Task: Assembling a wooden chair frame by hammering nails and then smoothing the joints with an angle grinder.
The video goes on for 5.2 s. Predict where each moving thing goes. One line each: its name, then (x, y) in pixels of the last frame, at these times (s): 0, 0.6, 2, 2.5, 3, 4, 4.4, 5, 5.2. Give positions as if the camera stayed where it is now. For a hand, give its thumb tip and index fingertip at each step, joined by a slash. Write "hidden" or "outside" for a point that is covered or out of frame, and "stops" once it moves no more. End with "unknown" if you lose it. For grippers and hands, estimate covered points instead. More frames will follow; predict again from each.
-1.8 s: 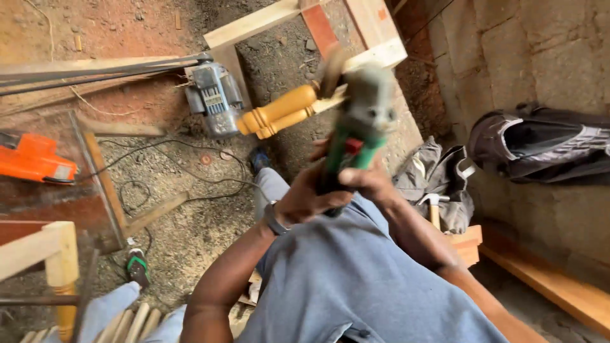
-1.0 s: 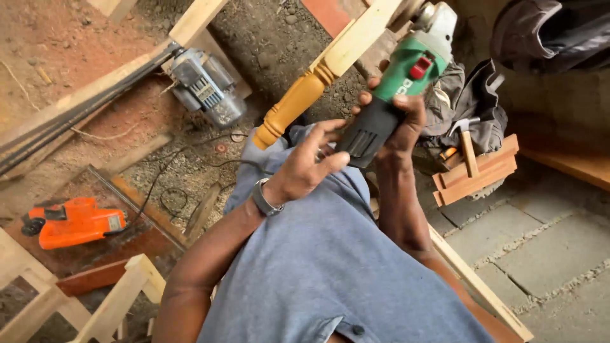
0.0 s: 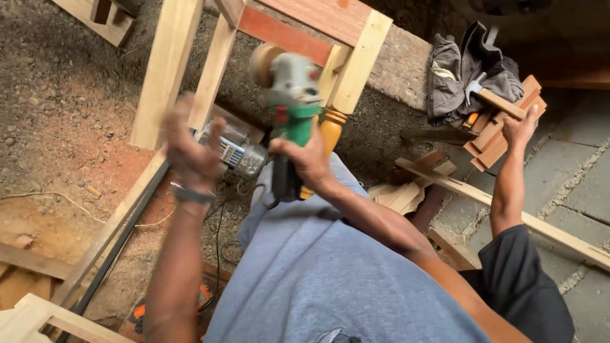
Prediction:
green angle grinder: (294, 119) (380, 130) (438, 139) (454, 124) (464, 109) (375, 24) (322, 22) (286, 24) (287, 51)
wooden chair frame: (276, 24) (290, 36) outside stops
left hand: (223, 118)/(188, 92) (204, 125)/(186, 110) (382, 269)/(425, 235) (221, 212)/(218, 214) (411, 38)/outside (388, 34)/(367, 36) (325, 19)/(318, 25) (294, 32)/(287, 29) (298, 56)/(284, 54)
right hand: (271, 143)/(287, 122) (354, 142)/(355, 128) (411, 150)/(410, 140) (428, 136)/(430, 125) (439, 120)/(443, 112) (352, 46)/(373, 25) (309, 46)/(333, 22) (283, 49)/(296, 22) (290, 73)/(296, 44)

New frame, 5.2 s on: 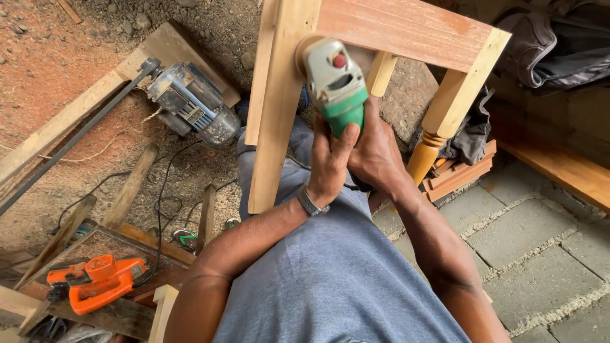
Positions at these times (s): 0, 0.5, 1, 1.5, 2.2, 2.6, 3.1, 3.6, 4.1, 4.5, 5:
green angle grinder: (341, 105) (368, 48) (389, 51) (394, 55) (477, 84) (497, 94) (509, 89) (463, 61) (395, 39) (364, 56) (373, 87)
left hand: (356, 125)/(331, 97) (375, 67)/(368, 47) (397, 67)/(389, 46) (404, 76)/(392, 58) (485, 100)/(468, 77) (507, 106)/(488, 84) (524, 99)/(496, 79) (474, 77)/(452, 56) (403, 60)/(388, 38) (386, 70)/(355, 47) (393, 94)/(365, 69)
right hand: (338, 136)/(353, 100) (351, 74)/(377, 55) (368, 78)/(399, 61) (379, 85)/(404, 60) (462, 95)/(480, 90) (475, 103)/(502, 98) (479, 98)/(511, 92) (433, 82)/(468, 74) (370, 65)/(403, 54) (339, 86)/(370, 57) (357, 113)/(376, 84)

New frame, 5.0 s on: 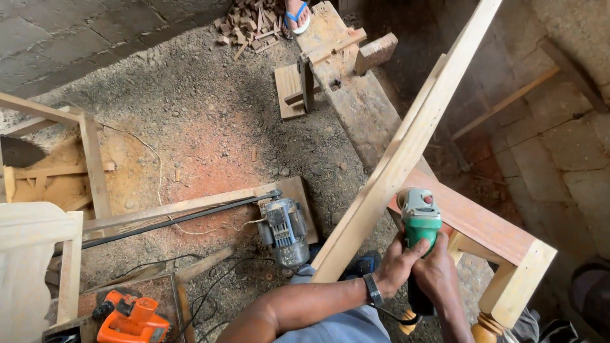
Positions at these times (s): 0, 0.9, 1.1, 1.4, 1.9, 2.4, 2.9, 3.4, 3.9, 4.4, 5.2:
green angle grinder: (421, 234) (503, 291) (517, 300) (543, 308) (485, 274) (425, 232) (426, 240) (463, 267) (501, 291) (525, 307) (545, 291)
left hand: (432, 236)/(418, 225) (515, 301)/(507, 286) (528, 313)/(516, 295) (564, 326)/(539, 306) (486, 289)/(486, 266) (427, 242)/(423, 235) (427, 254)/(424, 241) (466, 282)/(458, 264) (504, 309)/(492, 288) (528, 324)/(515, 306) (555, 299)/(538, 283)
right hand: (406, 247)/(425, 238) (485, 300)/(501, 303) (492, 306)/(513, 310) (513, 303)/(532, 317) (454, 287)/(484, 285) (405, 238)/(429, 239) (417, 247)/(437, 241) (454, 275)/(477, 268) (490, 301)/(510, 298) (512, 309)/(534, 317) (524, 290)/(554, 298)

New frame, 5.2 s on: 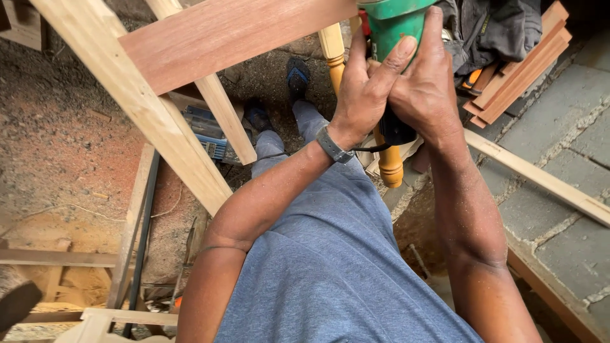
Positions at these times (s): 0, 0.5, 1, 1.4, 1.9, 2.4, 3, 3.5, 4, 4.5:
green angle grinder: (396, 30) (353, 19) (267, 47) (198, 77) (161, 106) (247, 78) (334, 61) (386, 62) (403, 114) (411, 165)
left hand: (405, 44)/(389, 14) (356, 39)/(349, 10) (270, 72)/(274, 34) (211, 100)/(217, 61) (175, 131)/(162, 93) (262, 94)/(246, 64) (347, 88)/(337, 52) (394, 85)/(383, 54) (407, 136)/(395, 101) (418, 186)/(404, 150)
right hand: (373, 56)/(411, 28) (335, 57)/(366, 21) (256, 85)/(279, 50) (188, 117)/(205, 82) (176, 145)/(175, 95) (261, 118)/(265, 59) (326, 103)/(349, 69) (367, 98)/(394, 59) (380, 142)/(409, 121) (390, 181)/(419, 160)

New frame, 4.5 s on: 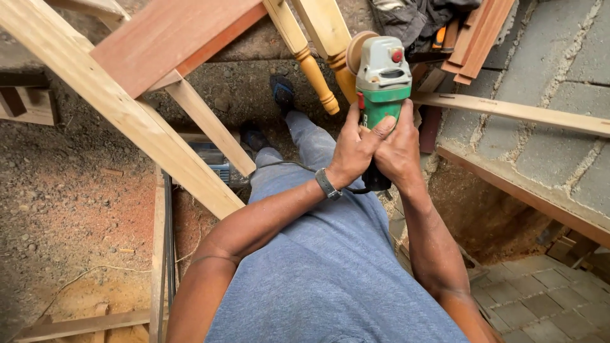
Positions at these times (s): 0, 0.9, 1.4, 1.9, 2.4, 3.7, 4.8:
green angle grinder: (382, 105) outside outside (191, 41) (155, 99) (174, 107) (211, 155)
left hand: (393, 120)/(374, 97) outside (276, 5)/outside (196, 55)/(204, 33) (163, 112)/(168, 88) (186, 117)/(169, 102) (230, 155)/(214, 149)
right hand: (366, 125)/(389, 98) (299, 11)/outside (263, 29)/outside (190, 73)/(195, 43) (164, 127)/(165, 95) (189, 143)/(179, 99) (244, 166)/(207, 141)

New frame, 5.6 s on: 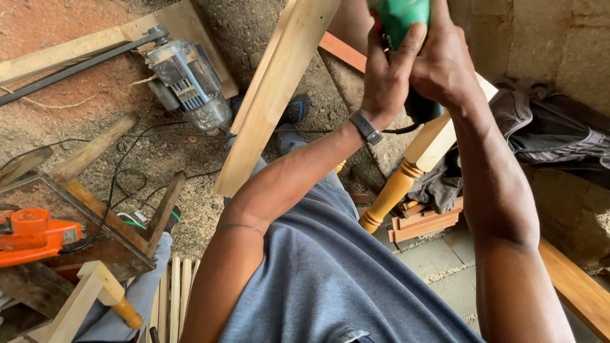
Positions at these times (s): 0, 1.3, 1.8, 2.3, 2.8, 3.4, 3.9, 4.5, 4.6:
green angle grinder: (404, 19) (282, 186) (282, 191) (306, 161) (330, 109) (408, 17) (511, 76) (475, 125) (457, 130)
left hand: (415, 32)/(401, 10) (303, 179)/(294, 165) (307, 187)/(294, 169) (331, 159)/(320, 142) (362, 103)/(350, 98) (442, 17)/(422, 12) (379, 66)/outside (261, 196)/(252, 173) (250, 208)/(241, 187)
right hand: (395, 40)/(411, 5) (301, 211)/(286, 164) (304, 217)/(284, 171) (323, 190)/(306, 137) (340, 141)/(339, 97) (394, 61)/(418, 17) (482, 90)/(506, 67) (443, 136)/(477, 120) (429, 142)/(461, 128)

